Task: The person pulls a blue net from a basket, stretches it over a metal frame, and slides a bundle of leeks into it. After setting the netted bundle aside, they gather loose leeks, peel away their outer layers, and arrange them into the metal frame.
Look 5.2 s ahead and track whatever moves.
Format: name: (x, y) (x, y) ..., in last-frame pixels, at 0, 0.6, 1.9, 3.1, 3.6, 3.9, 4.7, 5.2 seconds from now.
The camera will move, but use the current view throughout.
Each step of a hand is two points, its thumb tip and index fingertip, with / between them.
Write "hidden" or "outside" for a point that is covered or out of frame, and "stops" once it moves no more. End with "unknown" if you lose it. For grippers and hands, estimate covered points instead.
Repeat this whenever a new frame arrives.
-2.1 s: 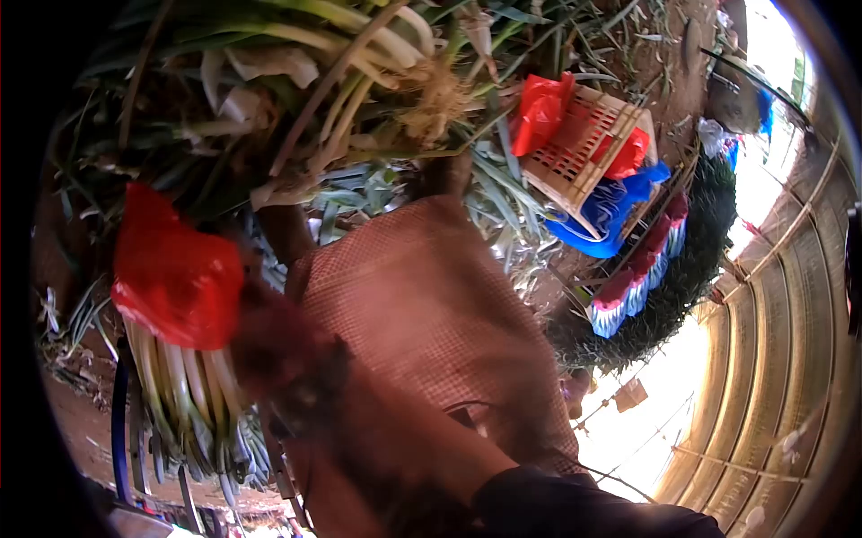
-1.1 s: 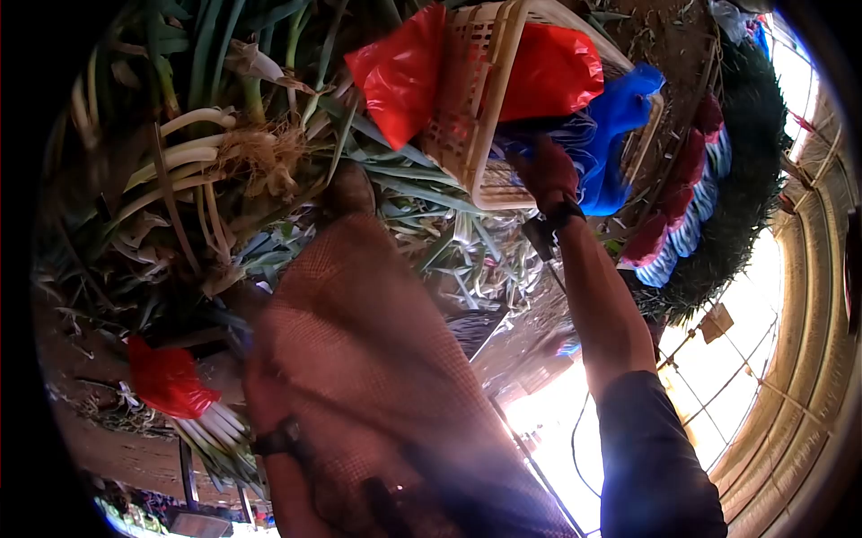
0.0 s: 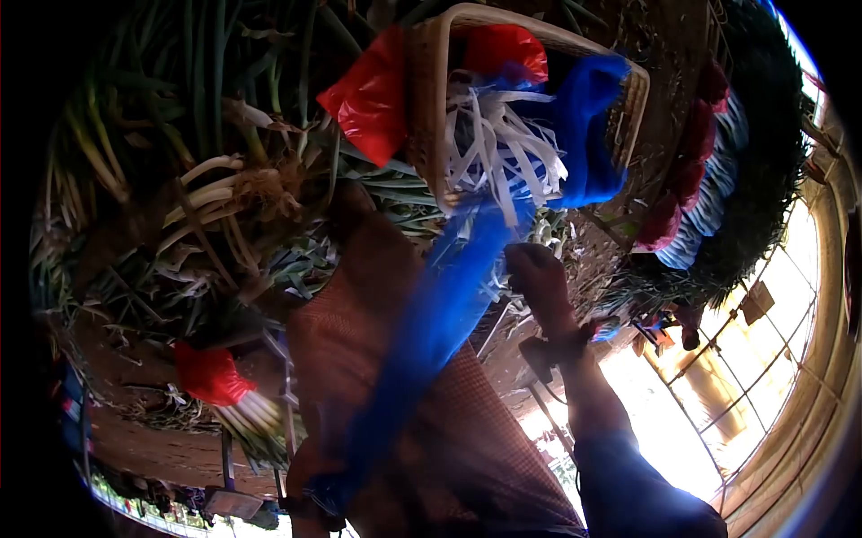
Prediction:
blue net bag with white drawstring: (431, 330) (447, 360) (328, 348) (273, 309) (289, 317) (244, 374) (244, 425) (237, 443)
tangled bunch of blue net bags: (501, 155) (511, 178) (430, 222) (503, 167) (481, 159) (460, 156) stops
left hand: (333, 462)/(333, 450) (321, 477)/(329, 480) (332, 387)/(324, 362) (235, 399)/(246, 394) (273, 400)/(280, 406) (286, 406)/(284, 401) (266, 456)/(258, 450) (261, 471)/(256, 467)
right hand: (511, 247)/(509, 250) (582, 209)/(561, 224) (388, 380)/(391, 367) (651, 144)/(655, 124) (556, 102)/(570, 106) (293, 346)/(252, 322) (269, 434)/(255, 412) (254, 438)/(245, 427)

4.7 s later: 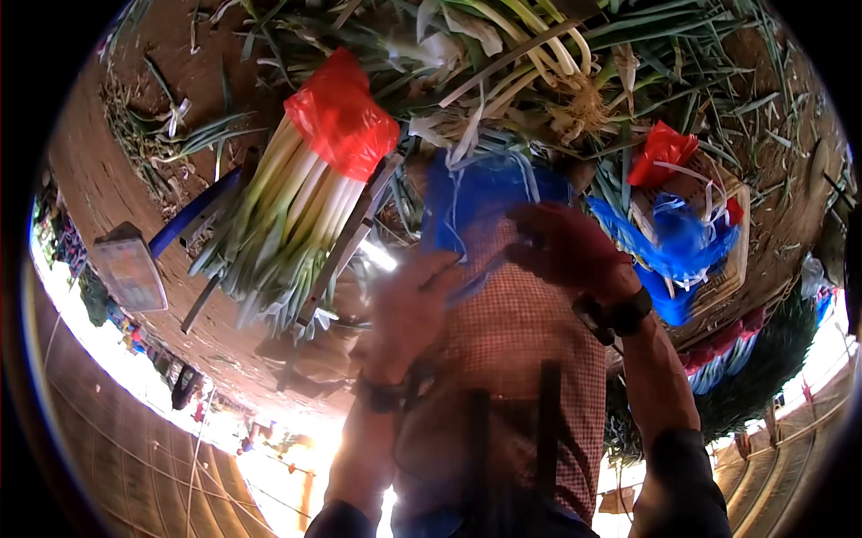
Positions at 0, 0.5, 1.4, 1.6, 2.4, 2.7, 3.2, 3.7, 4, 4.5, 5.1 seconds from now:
blue net bag with white drawstring: (485, 208) (382, 211) (378, 229) (378, 230) (533, 221) (554, 151) (459, 142) (304, 84) (303, 110) (261, 217) (231, 210)
left hand: (453, 268)/(448, 251) (398, 279)/(396, 267) (407, 304)/(408, 297) (355, 276)/(345, 269) (473, 299)/(474, 286) (459, 288)/(461, 287) (427, 199)/(435, 197) (374, 165)/(380, 156) (366, 194)/(374, 195) (312, 260)/(311, 257) (248, 249)/(259, 245)
right hand: (516, 250)/(514, 214) (431, 232)/(432, 210) (443, 229)/(440, 223) (453, 237)/(451, 229) (744, 216)/(748, 195) (799, 178)/(786, 162) (464, 67)/(481, 74) (264, 113)/(275, 109) (261, 120)/(272, 120) (228, 223)/(236, 217) (257, 256)/(259, 247)

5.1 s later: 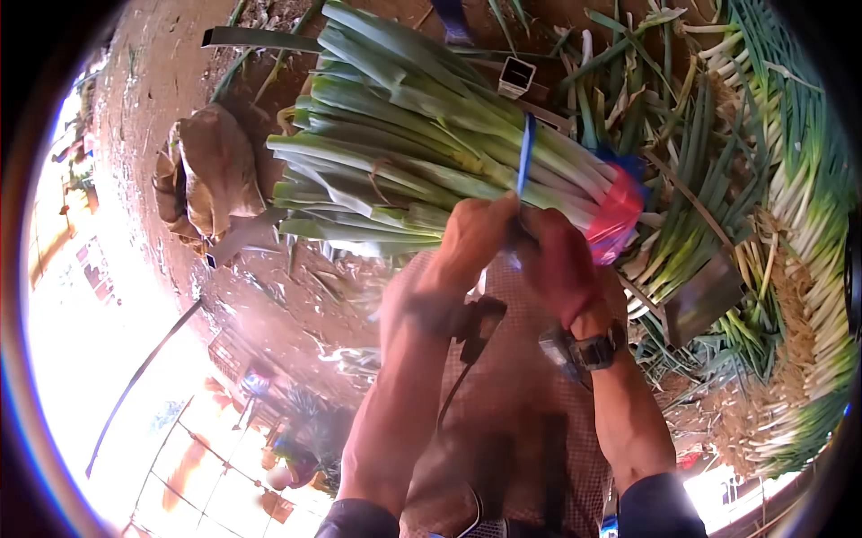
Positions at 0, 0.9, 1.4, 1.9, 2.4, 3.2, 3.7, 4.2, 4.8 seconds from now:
leek bundle with red plastic cap: (458, 155) (415, 169) (416, 170) (429, 159) (417, 176) (397, 252) (418, 402) (376, 411) (457, 349)
blue net bag with white drawstring: (572, 182) (538, 199) (548, 198) (496, 157) (467, 139) (607, 340) (554, 394) (430, 348) (435, 284)
left hand: (512, 205)/(508, 210) (373, 188)/(363, 193) (210, 214)/(209, 194) (378, 250)/(376, 250) (346, 231)/(346, 236) (281, 354)/(303, 352) (318, 457)/(335, 449) (349, 466)/(350, 452) (423, 473)/(428, 442)
right hand: (518, 236)/(516, 222) (489, 171)/(482, 171) (496, 159)/(486, 168) (502, 143)/(492, 162) (479, 134)/(466, 162) (693, 407)/(641, 428) (499, 471)/(508, 452) (405, 406)/(422, 407) (477, 345)/(484, 333)

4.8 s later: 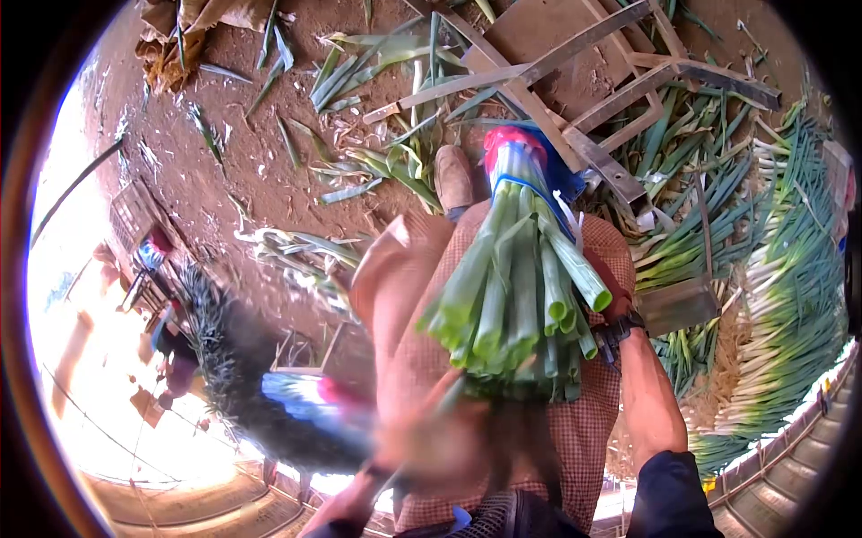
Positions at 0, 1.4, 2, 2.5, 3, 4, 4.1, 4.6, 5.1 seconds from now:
leek bundle with red plastic cap: (516, 262) (519, 254) (531, 271) (509, 262) (532, 280) (611, 424) (623, 441) outside outside
blue net bag with white drawstring: (528, 175) (552, 181) (566, 205) (555, 196) (578, 215) (661, 384) (681, 399) (642, 532) (618, 519)
long loose green leek leaf: hidden (410, 408) hidden hidden (427, 410) (513, 512) (526, 525) (441, 430) (400, 310)
left hand: (470, 429)/(469, 382) (530, 179)/(517, 174) (485, 252)/(472, 264) (430, 262)/(428, 251) (445, 305)/(448, 273) (495, 373)/(485, 362) (506, 363)/(498, 351) (489, 404)/(486, 375) (475, 354)/(485, 349)
right hand: (563, 265)/(561, 254) (594, 245)/(579, 247) (572, 260)/(569, 247) (565, 261)/(560, 255) (598, 334)/(589, 319) (671, 525)/(652, 513) outside unknown

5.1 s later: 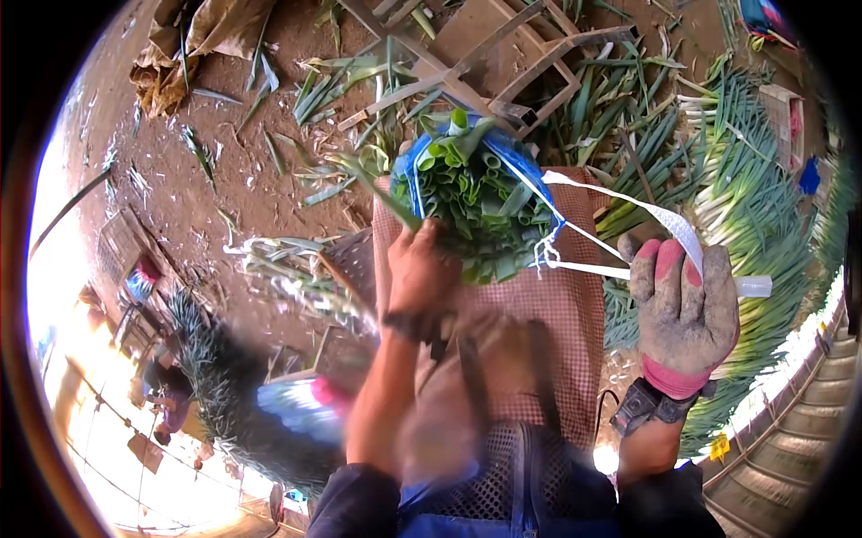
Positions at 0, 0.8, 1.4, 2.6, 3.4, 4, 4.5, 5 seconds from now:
leek bundle with red plastic cap: (474, 199) (509, 183) (490, 175) (495, 180) (495, 180) (515, 178) (552, 181) (602, 216)
blue net bag with white drawstring: (496, 151) (529, 141) (508, 132) (511, 139) (515, 139) (535, 141) (566, 136) (619, 174)
long loose green leek leaf: (381, 195) (423, 139) hidden (376, 154) hidden hidden hidden hidden
left hand: (434, 221)/(442, 221) (449, 159)/(442, 156) (438, 128)/(437, 127) (421, 139)/(425, 128) (401, 102)/(389, 102) (475, 112)/(470, 117) (479, 173)/(480, 137) (674, 354)/(679, 341)
right hand: (728, 274)/(704, 277) (704, 259)/(681, 306) (711, 269)/(690, 286) (725, 260)/(712, 271) (722, 259)/(708, 268) (736, 250)/(723, 264) (753, 256)/(740, 245) (789, 358)/(797, 393)

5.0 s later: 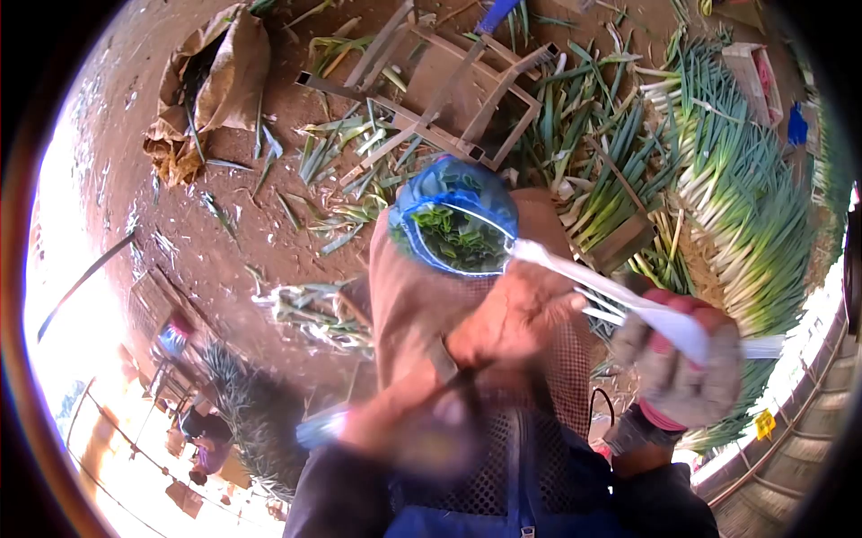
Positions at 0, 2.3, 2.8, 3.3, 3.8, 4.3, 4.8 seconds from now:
leek bundle with red plastic cap: (455, 218) (451, 231) (462, 227) (476, 222) (515, 244) (541, 236) (518, 234)
blue net bag with white drawstring: (461, 191) (455, 235) (463, 230) (477, 225) (515, 252) (541, 236) (514, 237)
left hand: (577, 307)/(585, 297) (508, 287)/(508, 279) (512, 275)/(505, 274) (511, 288)/(517, 272) (560, 320)/(561, 301) (485, 246)/(479, 211) (472, 251)/(467, 244)
right hand: (667, 281)/(648, 300) (686, 384)/(670, 349) (602, 330)/(612, 296) (576, 326)/(578, 320) (578, 408)/(596, 402) (585, 390)/(597, 380) (567, 174)/(564, 173)

